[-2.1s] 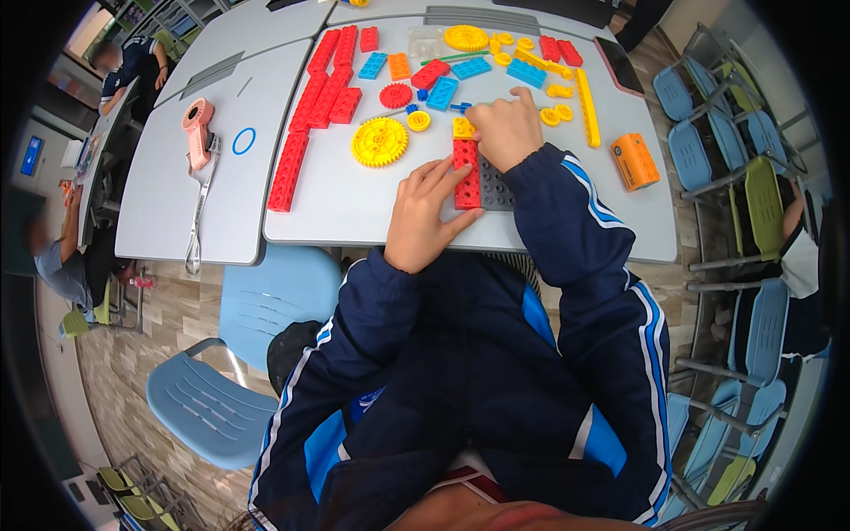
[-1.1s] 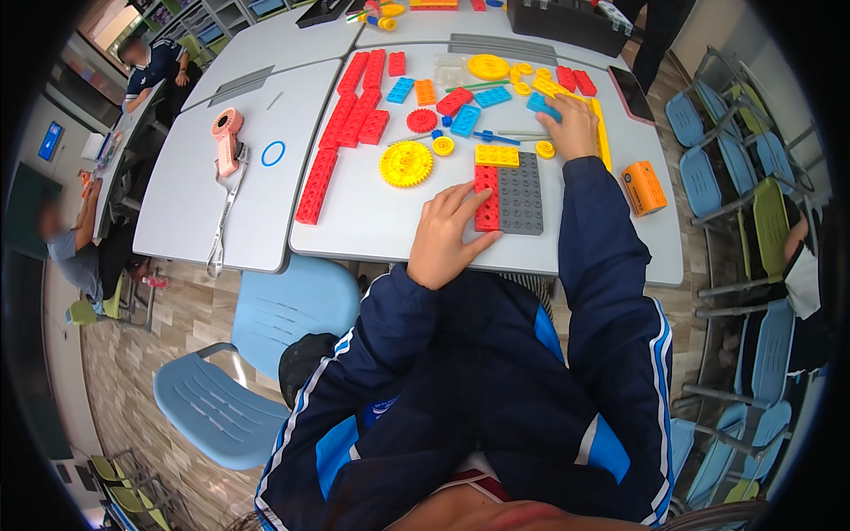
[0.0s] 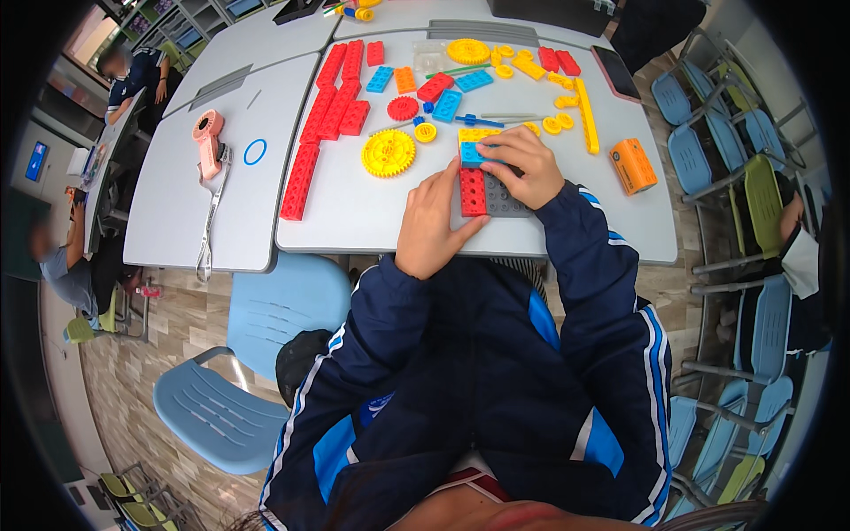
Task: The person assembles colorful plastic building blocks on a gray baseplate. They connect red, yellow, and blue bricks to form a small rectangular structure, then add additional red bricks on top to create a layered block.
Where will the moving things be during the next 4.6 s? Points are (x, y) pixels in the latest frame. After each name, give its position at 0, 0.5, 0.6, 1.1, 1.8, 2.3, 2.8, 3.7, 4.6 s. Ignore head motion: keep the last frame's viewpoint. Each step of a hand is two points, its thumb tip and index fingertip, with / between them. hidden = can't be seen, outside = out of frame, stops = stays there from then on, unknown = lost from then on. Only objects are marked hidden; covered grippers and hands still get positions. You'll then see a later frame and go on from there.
yellow brick: (529, 68) (529, 68) (529, 68) (529, 68) (535, 65) (480, 157) stops
blue brick: (478, 154) (527, 121) (528, 123) (517, 96) stops
left hand: (483, 220)/(457, 158) (482, 220)/(482, 171) (482, 221)/(490, 182) (486, 223)/(493, 185) (485, 224)/(489, 182) (470, 182)/(444, 136) (477, 155)/(463, 128) (477, 159)/(476, 131) (464, 129)/(463, 111)
right hand: (488, 167)/(483, 151) (526, 130)/(528, 115) (529, 129)/(532, 116) (516, 101)/(521, 91) (538, 76)/(545, 71) (497, 144)/(498, 144) (495, 144)/(497, 128) (519, 117)/(521, 100) (504, 102)/(499, 94)

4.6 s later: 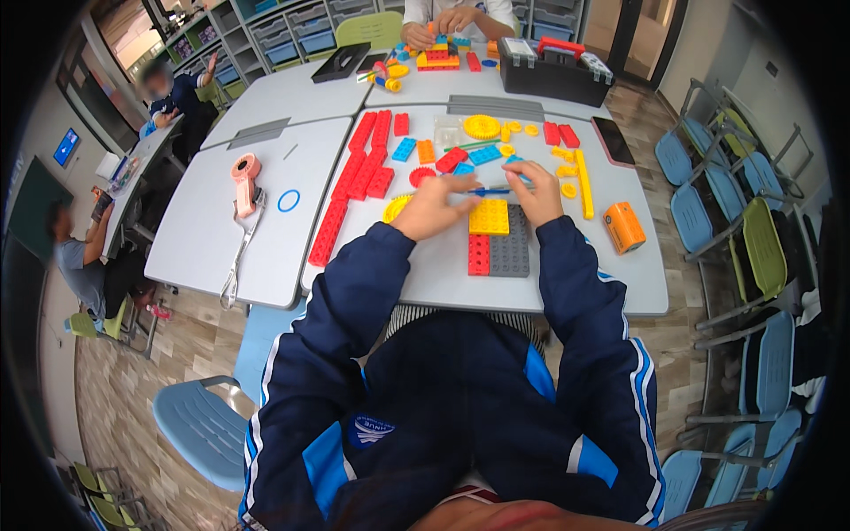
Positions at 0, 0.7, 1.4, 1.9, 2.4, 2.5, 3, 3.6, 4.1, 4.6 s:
yellow brick: (490, 208) (490, 208) (490, 208) (490, 208) (490, 208) (490, 208) (490, 208) hidden hidden (480, 236)
blue brick: (404, 149) (409, 146) (492, 233) (490, 237) (491, 240) (491, 241) (494, 241) hidden hidden (493, 259)
blue brick: (485, 154) (485, 154) (511, 168) (503, 254) (491, 264) (490, 263) (481, 260) (491, 269) (491, 269) (484, 278)
left hand: (474, 198)/(474, 182) (403, 152)/(402, 143) (468, 252)/(487, 235) (461, 255)/(485, 237) (462, 253)/(487, 237) (463, 251)/(487, 237) (464, 254)/(483, 240) (516, 224)/(517, 193) (518, 222)/(523, 186) (491, 217)/(486, 201)
right hand: (510, 174)/(506, 167) (503, 163)/(498, 145) (515, 187)/(520, 164) (507, 273)/(511, 247) (499, 283)/(500, 264) (497, 282)/(497, 264) (489, 275)/(490, 264) (470, 170)/(462, 170) (461, 204)/(463, 200) (507, 290)/(496, 268)

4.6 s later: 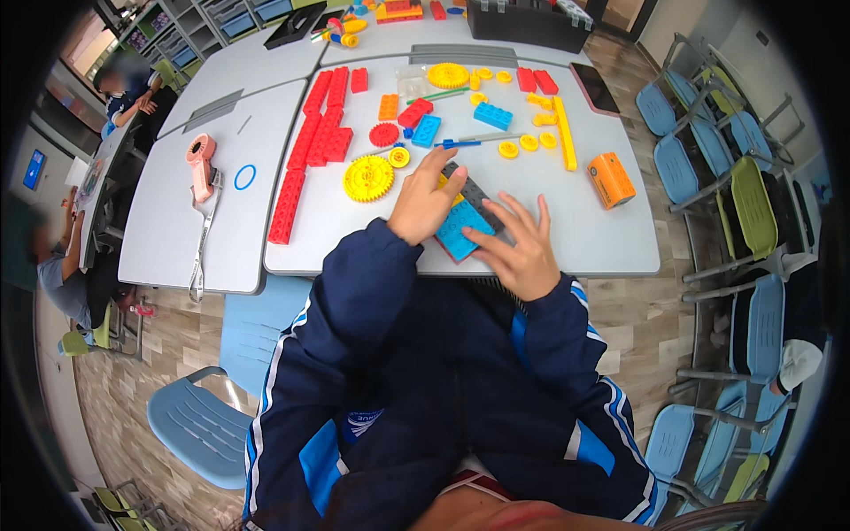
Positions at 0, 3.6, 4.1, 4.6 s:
gray baseplate: (478, 199) (450, 201) (456, 204) hidden
yellow brick: (452, 194) (414, 234) (433, 238) (433, 238)
yellow brick: hidden (440, 235) (457, 233) (457, 233)
blue brick: (466, 220) (464, 236) (480, 230) (480, 230)
blue brick: (457, 243) (486, 240) (502, 231) (502, 231)
long red brick: (286, 207) (286, 207) (286, 207) (465, 197)
right hand: (484, 253)/(471, 229) (476, 266)/(481, 214) (489, 262)/(487, 211) (496, 184)/(488, 170)

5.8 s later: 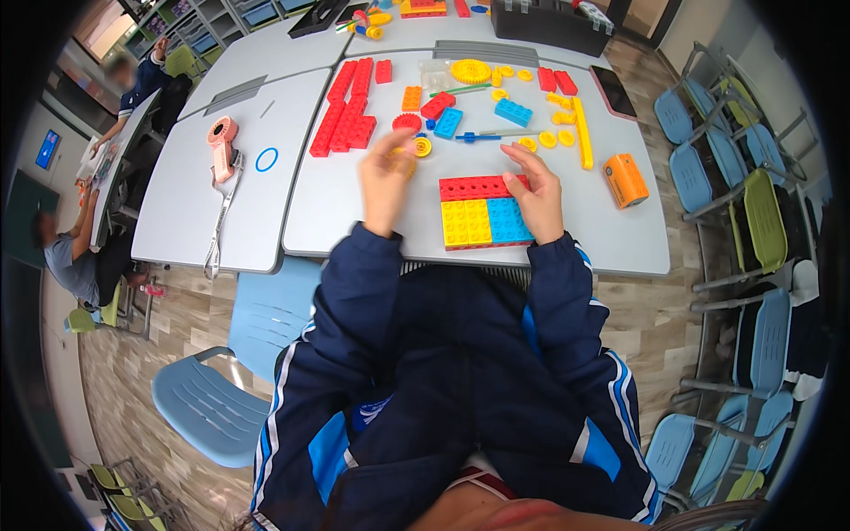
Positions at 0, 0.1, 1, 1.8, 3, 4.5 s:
long red brick: (348, 125) (348, 125) (356, 109) (488, 175) (487, 183) (485, 184)
long red brick: (327, 129) (327, 129) (334, 106) (460, 154) (489, 170) (486, 170)
left hand: (410, 149)/(407, 135) (357, 135)/(349, 122) (333, 140)/(329, 122) (445, 195)/(455, 157) (441, 153)/(449, 146) (452, 159)/(460, 149)
right hand: (506, 175)/(502, 150) (506, 173)/(502, 151) (506, 174)/(497, 168) (508, 173)/(514, 165) (503, 186)/(509, 156) (517, 158)/(509, 144)

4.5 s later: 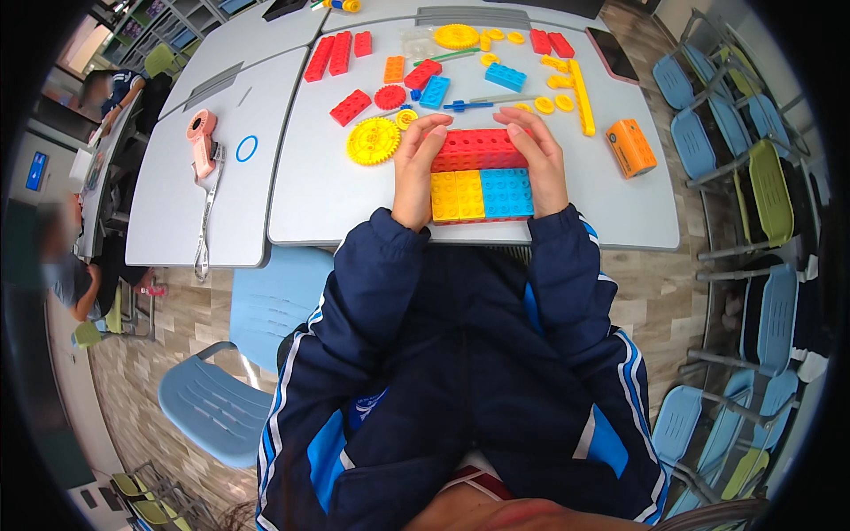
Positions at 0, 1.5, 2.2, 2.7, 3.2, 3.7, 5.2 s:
long red brick: (340, 53) (343, 55) (344, 57) (344, 56) (404, 31) (478, 132) (475, 115)
left hand: (441, 131)/(449, 119) (339, 77)/(333, 72) (342, 79)/(336, 67) (344, 77)/(337, 69) (378, 69)/(366, 61) (439, 149)/(431, 138) (442, 105)/(456, 103)

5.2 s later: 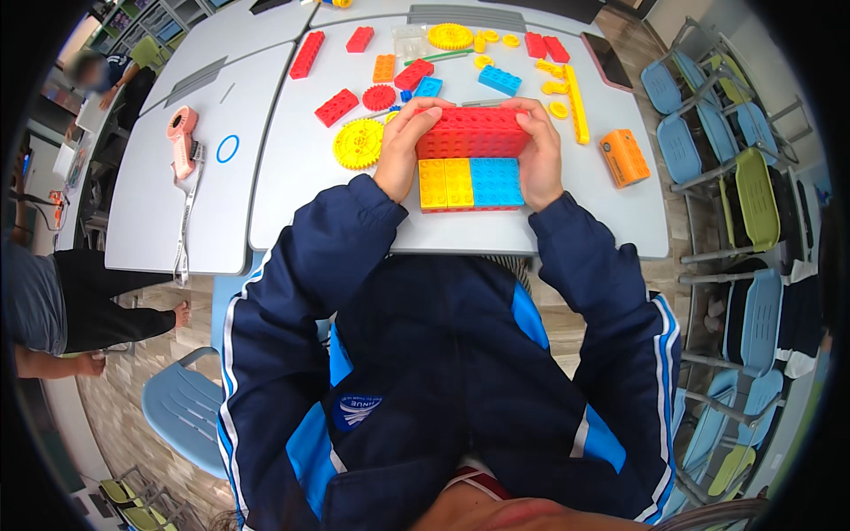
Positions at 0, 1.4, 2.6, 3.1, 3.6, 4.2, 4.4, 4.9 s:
long red brick: (470, 119) (473, 142) hidden hidden hidden hidden hidden hidden
long red brick: (307, 54) (314, 38) (469, 109) (469, 119) (469, 118) (470, 118) (470, 117) (472, 126)
left hand: (436, 108)/(451, 106) (314, 66)/(304, 55) (417, 146)/(433, 123) (455, 184)/(450, 127) (450, 172)/(447, 116) (451, 169)/(439, 106) (451, 169)/(441, 105) (453, 172)/(433, 94)
right hand: (524, 117)/(507, 105) (527, 131)/(497, 127) (541, 120)/(515, 109) (534, 125)/(515, 113) (537, 124)/(509, 114) (545, 124)/(508, 113) (544, 125)/(508, 113) (490, 162)/(493, 114)

